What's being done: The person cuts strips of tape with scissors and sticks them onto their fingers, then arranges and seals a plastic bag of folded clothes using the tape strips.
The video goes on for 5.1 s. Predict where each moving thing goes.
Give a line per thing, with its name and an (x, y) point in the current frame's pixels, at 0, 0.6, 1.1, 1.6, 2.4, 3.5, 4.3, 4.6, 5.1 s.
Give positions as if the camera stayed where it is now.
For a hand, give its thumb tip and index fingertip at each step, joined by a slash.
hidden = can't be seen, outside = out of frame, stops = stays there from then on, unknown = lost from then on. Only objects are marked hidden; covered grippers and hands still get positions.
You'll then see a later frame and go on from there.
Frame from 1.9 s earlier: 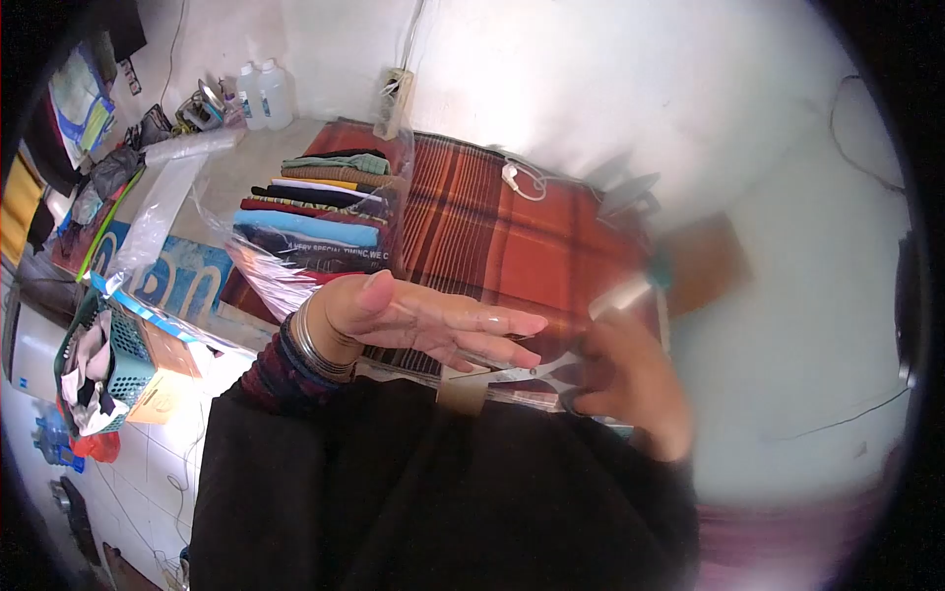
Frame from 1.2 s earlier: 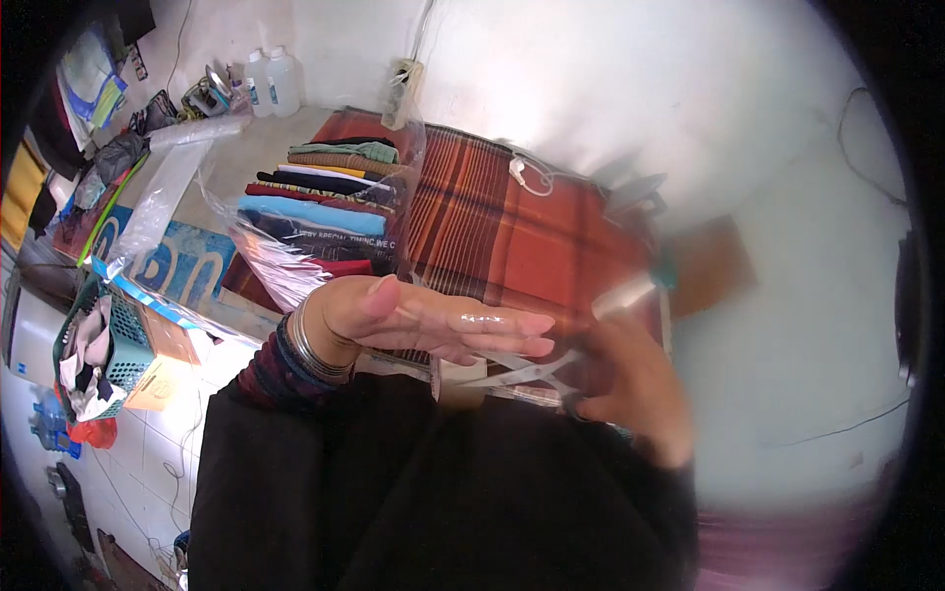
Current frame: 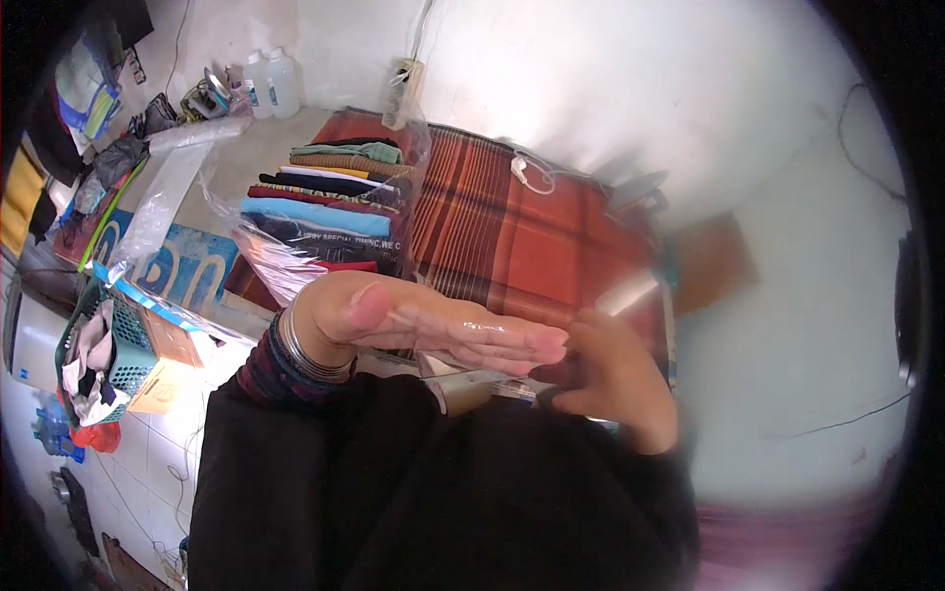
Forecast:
scissors with black handles: (526, 383) (573, 338) (600, 345) (631, 353) stops
roll of clear tape: (462, 392) (471, 347) (614, 364) (651, 363) (684, 399) (696, 392) (679, 391) (695, 387) (691, 386)
left hand: (367, 288)/(544, 345) (373, 186)/(526, 237) (555, 252)/(611, 268) (628, 281)/(648, 286) (687, 331)/(681, 338) (705, 331)/(688, 329) (698, 332)/(670, 322) (698, 318)/(683, 310) (695, 315)/(680, 310)
right hand: (563, 392)/(572, 354) (581, 373)/(596, 350) (594, 324)/(581, 312) (687, 369)/(684, 373) (677, 371)/(674, 348) (688, 358)/(697, 353) (699, 344)/(695, 345) (675, 354)/(674, 360) (672, 339)/(671, 342)

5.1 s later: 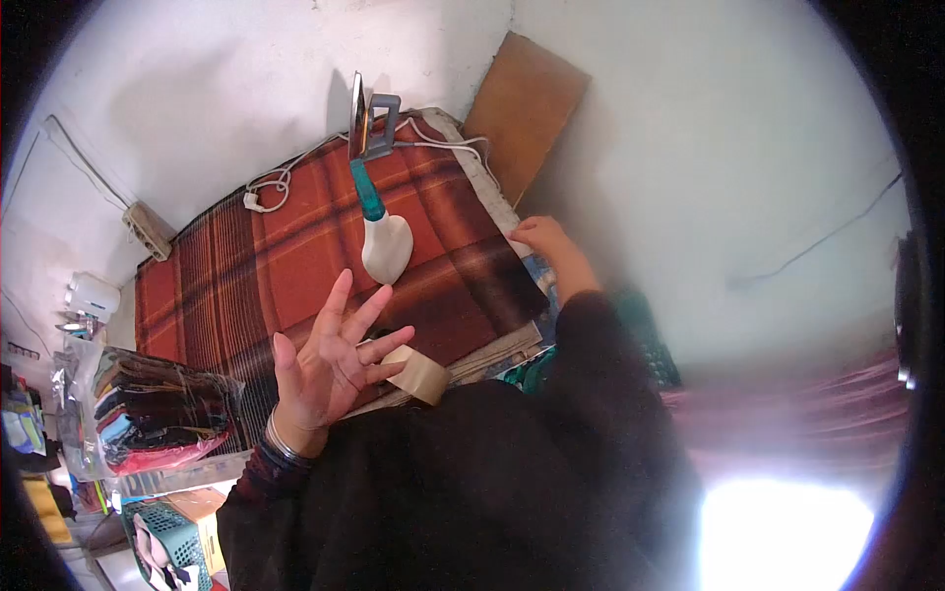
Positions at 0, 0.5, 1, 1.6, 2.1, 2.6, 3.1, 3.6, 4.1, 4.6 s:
roll of clear tape: (418, 375) (398, 377) (411, 377) (398, 374) (387, 372) (371, 363) (323, 408) (239, 446) (208, 488) (205, 494)
left hand: (268, 330)/(349, 273) (266, 325)/(344, 279) (356, 308)/(383, 279) (370, 321)/(360, 285) (347, 315)/(353, 284) (321, 311)/(330, 269) (229, 396)/(243, 286) (186, 428)/(208, 383) (151, 444)/(177, 428) (158, 469)/(167, 417)
right hand: (507, 233)/(516, 234) (529, 217)/(533, 223) (430, 301)/(414, 311) (501, 240)/(511, 236) (532, 243)/(538, 239) (512, 237)/(537, 217) (351, 372)/(343, 360) (226, 405)/(230, 400) (189, 452)/(192, 446) (185, 460)/(189, 455)

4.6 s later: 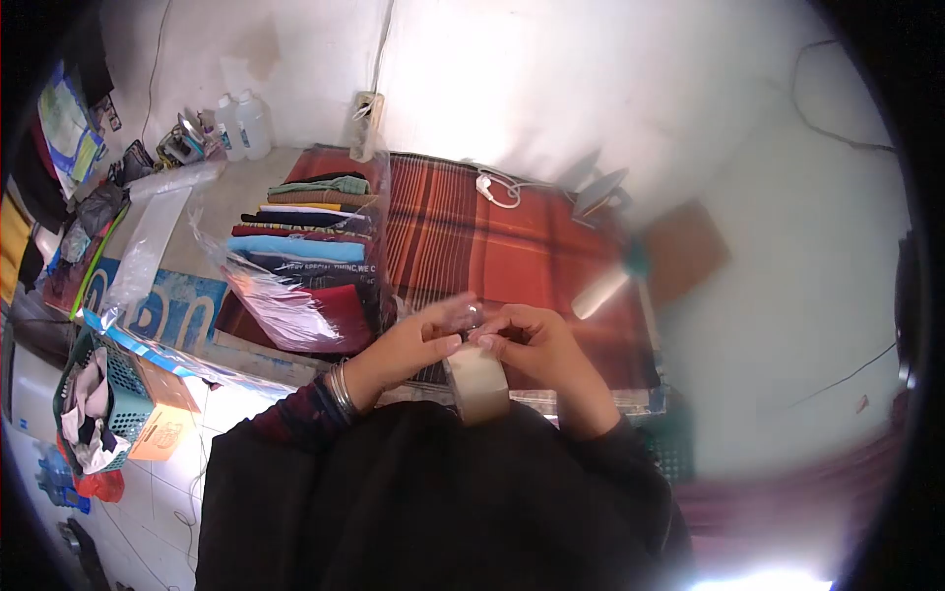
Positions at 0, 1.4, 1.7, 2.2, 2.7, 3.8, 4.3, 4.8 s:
scissors with black handles: (546, 345) (546, 345) (546, 345) (546, 345) (546, 345) (580, 370) (599, 314) (580, 312)
roll of clear tape: (477, 384) (478, 357) (469, 354) (463, 347) (473, 346) (520, 329) stops
left hand: (455, 328)/(469, 290) (340, 254)/(443, 262) (315, 261)/(433, 262) (303, 259)/(422, 257) (328, 251)/(450, 254) (476, 219)/(533, 268) (491, 236)/(543, 284) (495, 245)/(540, 295)
right hand: (481, 340)/(483, 337) (474, 361)/(473, 359) (466, 363)/(465, 362) (460, 356)/(462, 356) (468, 350)/(468, 353) (596, 383)/(600, 371) (630, 336)/(632, 304) (617, 330)/(617, 296)

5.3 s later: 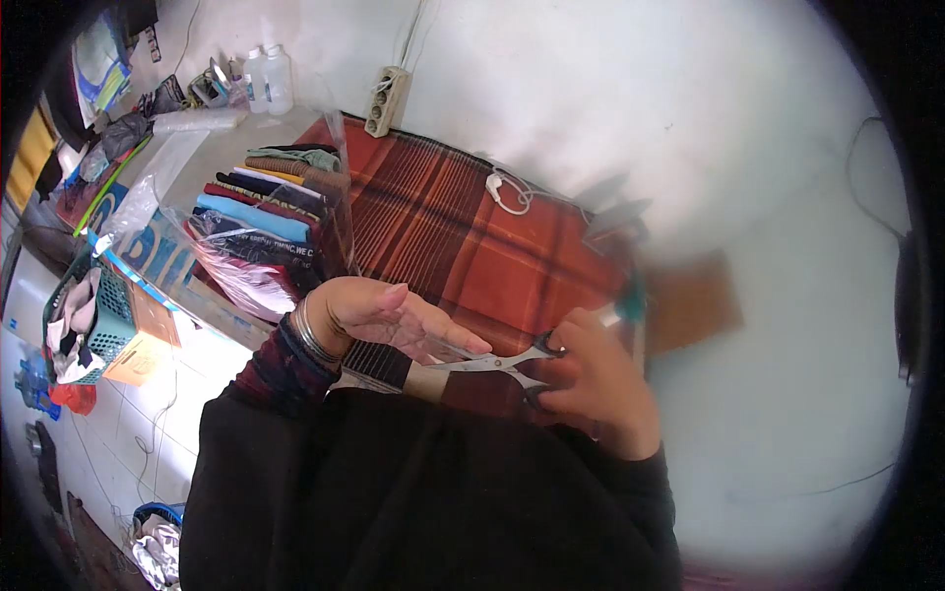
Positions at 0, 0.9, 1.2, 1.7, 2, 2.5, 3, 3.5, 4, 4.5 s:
scissors with black handles: (502, 363) (522, 370) (507, 369) (503, 366) (551, 381) (511, 379) (507, 385) (499, 386) (522, 403) (499, 366)
roll of clear tape: (427, 381) (431, 377) (432, 387) (429, 384) (428, 371) (449, 396) (436, 393) (434, 396) (435, 359) (421, 378)
left hand: (404, 280)/(478, 353) (368, 253)/(494, 314) (351, 265)/(502, 326) (357, 278)/(512, 331) (353, 245)/(497, 301) (313, 276)/(526, 343) (327, 295)/(523, 349) (342, 294)/(525, 348) (354, 187)/(488, 221) (343, 229)/(461, 235)
right hand: (547, 397)/(556, 349) (558, 402)/(570, 356) (551, 399)/(561, 359) (546, 399)/(553, 354) (583, 412)/(593, 358) (553, 400)/(560, 348) (541, 403)/(548, 355) (542, 397)/(548, 354) (559, 428)/(561, 373) (495, 336)/(496, 322)

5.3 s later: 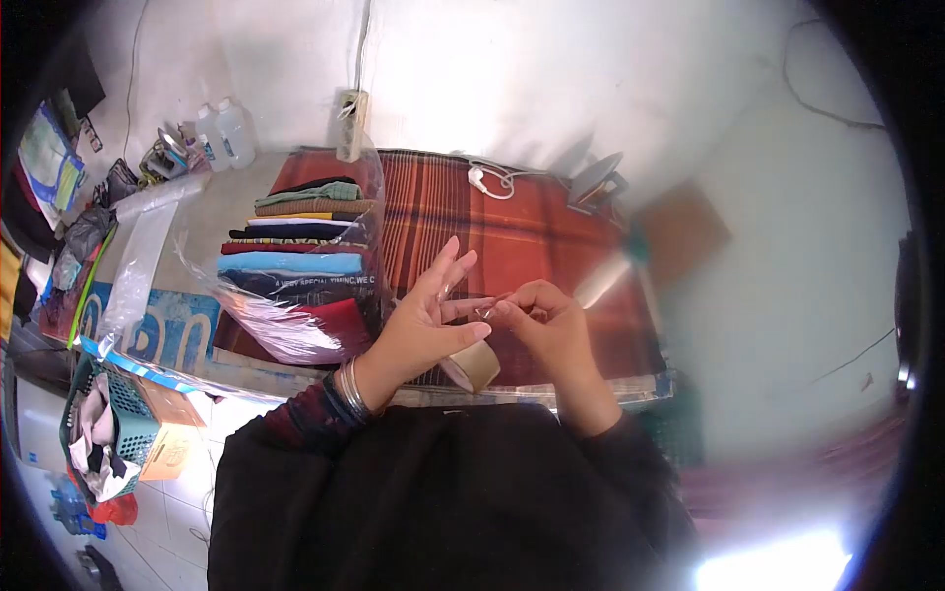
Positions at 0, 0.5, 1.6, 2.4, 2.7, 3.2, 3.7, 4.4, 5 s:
roll of clear tape: (471, 363) (449, 335) (465, 363) (461, 375) (447, 373) (493, 350) (562, 350) (598, 339) (612, 336)
left hand: (480, 328)/(454, 240) (452, 297)/(431, 232) (454, 316)/(432, 244) (466, 348)/(441, 257) (448, 331)/(423, 262) (512, 308)/(487, 252) (595, 287)/(560, 245) (631, 280)/(595, 251) (650, 281)/(610, 254)
right hand: (500, 308)/(503, 308) (489, 302)/(494, 301) (483, 306)/(489, 305) (508, 340)/(516, 337) (579, 326)/(578, 321) (670, 396)/(667, 399) (675, 330)/(674, 335) (665, 281)/(662, 276) (657, 291)/(657, 290)

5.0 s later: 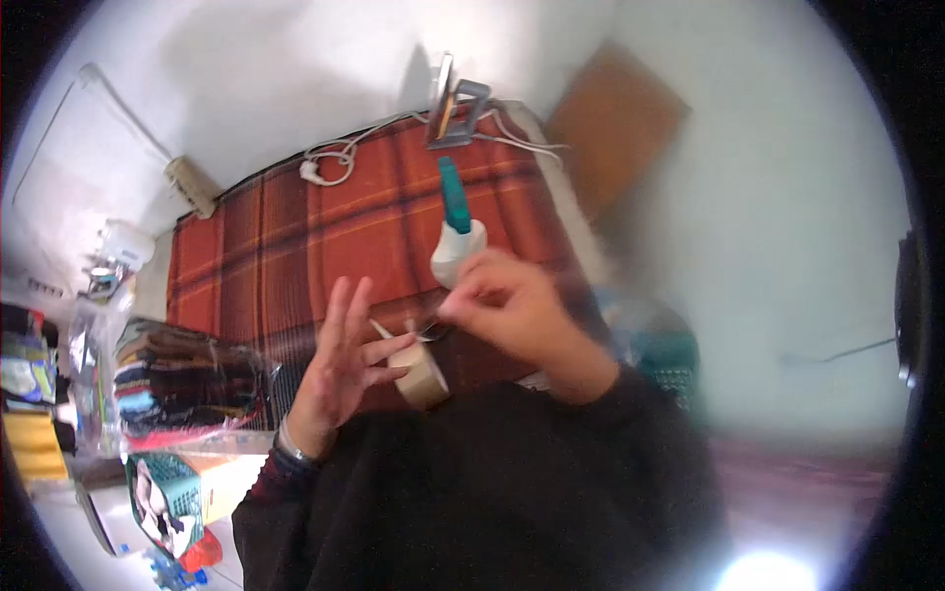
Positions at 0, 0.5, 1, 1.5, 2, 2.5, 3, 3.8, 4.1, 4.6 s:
roll of clear tape: (418, 375) (415, 369) (417, 378) (437, 371) (429, 369) (409, 369) (398, 399) (345, 312) stops
left hand: (317, 366)/(343, 277) (276, 345)/(326, 270) (306, 359)/(364, 288) (386, 385)/(424, 304) (369, 349)/(389, 277) (297, 344)/(335, 271) (306, 403)/(347, 297) (222, 301)/(237, 245) (260, 267)/(261, 230) (276, 266)/(290, 221)
right hand: (450, 305)/(455, 300) (598, 227)/(599, 225) (586, 211)/(602, 201) (415, 335)/(411, 327) (611, 187)/(612, 190) (582, 216)/(598, 207) (406, 365)/(402, 359) (609, 378)/(608, 375) (605, 375)/(600, 378) (529, 369)/(545, 354)

